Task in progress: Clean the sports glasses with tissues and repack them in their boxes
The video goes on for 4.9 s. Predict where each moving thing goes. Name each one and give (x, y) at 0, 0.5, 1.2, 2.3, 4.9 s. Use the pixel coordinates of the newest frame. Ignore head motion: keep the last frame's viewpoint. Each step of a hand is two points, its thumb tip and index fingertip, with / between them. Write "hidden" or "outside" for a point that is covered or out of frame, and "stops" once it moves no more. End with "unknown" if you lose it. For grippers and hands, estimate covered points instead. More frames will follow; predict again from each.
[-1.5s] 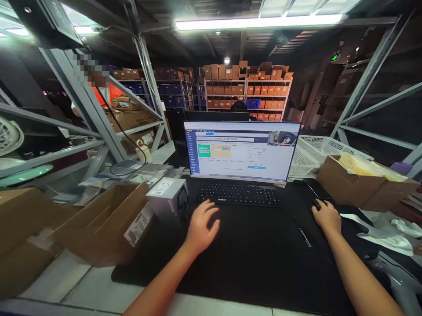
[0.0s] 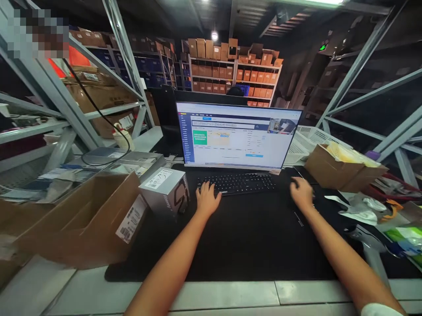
grey and red glasses box: (166, 194) (166, 194) (166, 194) (166, 194) (234, 224)
black computer mouse: (296, 183) (297, 182) (310, 191) stops
left hand: (219, 192)/(214, 184) (219, 192)/(214, 184) (218, 193)/(214, 184) (211, 200)/(213, 190) (214, 238)/(219, 211)
right hand: (292, 184)/(290, 179) (292, 182)/(291, 178) (305, 194)/(306, 186) (305, 193)/(306, 187) (360, 236)/(363, 245)

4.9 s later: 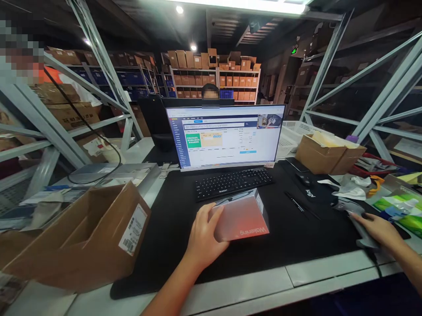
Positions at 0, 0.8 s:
left hand: (221, 234)/(223, 206) (212, 221)/(217, 205)
right hand: (353, 211)/(358, 218) (299, 178)/(301, 172)

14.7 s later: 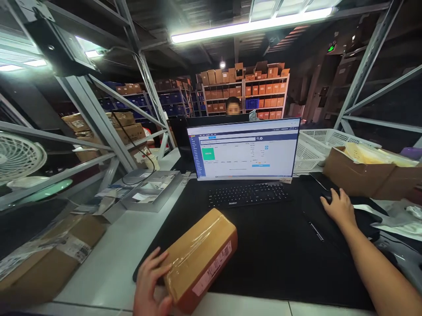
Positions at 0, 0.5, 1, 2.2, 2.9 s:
small taped cardboard parcel: (200, 259) (199, 252) (225, 217) (221, 222) (227, 223)
grey handheld barcode scanner: (404, 259) (404, 259) outside hidden (385, 269)
left hand: (174, 289)/(171, 267) (196, 250)/(200, 211) (213, 228)/(200, 198) (201, 225)/(202, 212) unknown

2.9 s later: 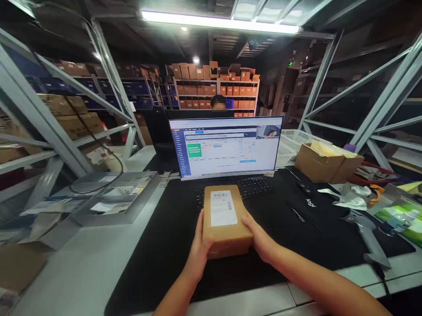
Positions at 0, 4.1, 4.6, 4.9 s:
small taped cardboard parcel: (226, 220) (149, 191) (230, 230) (241, 239)
right hand: (245, 215)/(238, 203) (235, 233)/(234, 210) (257, 242)/(263, 213) (287, 224)/(280, 220)

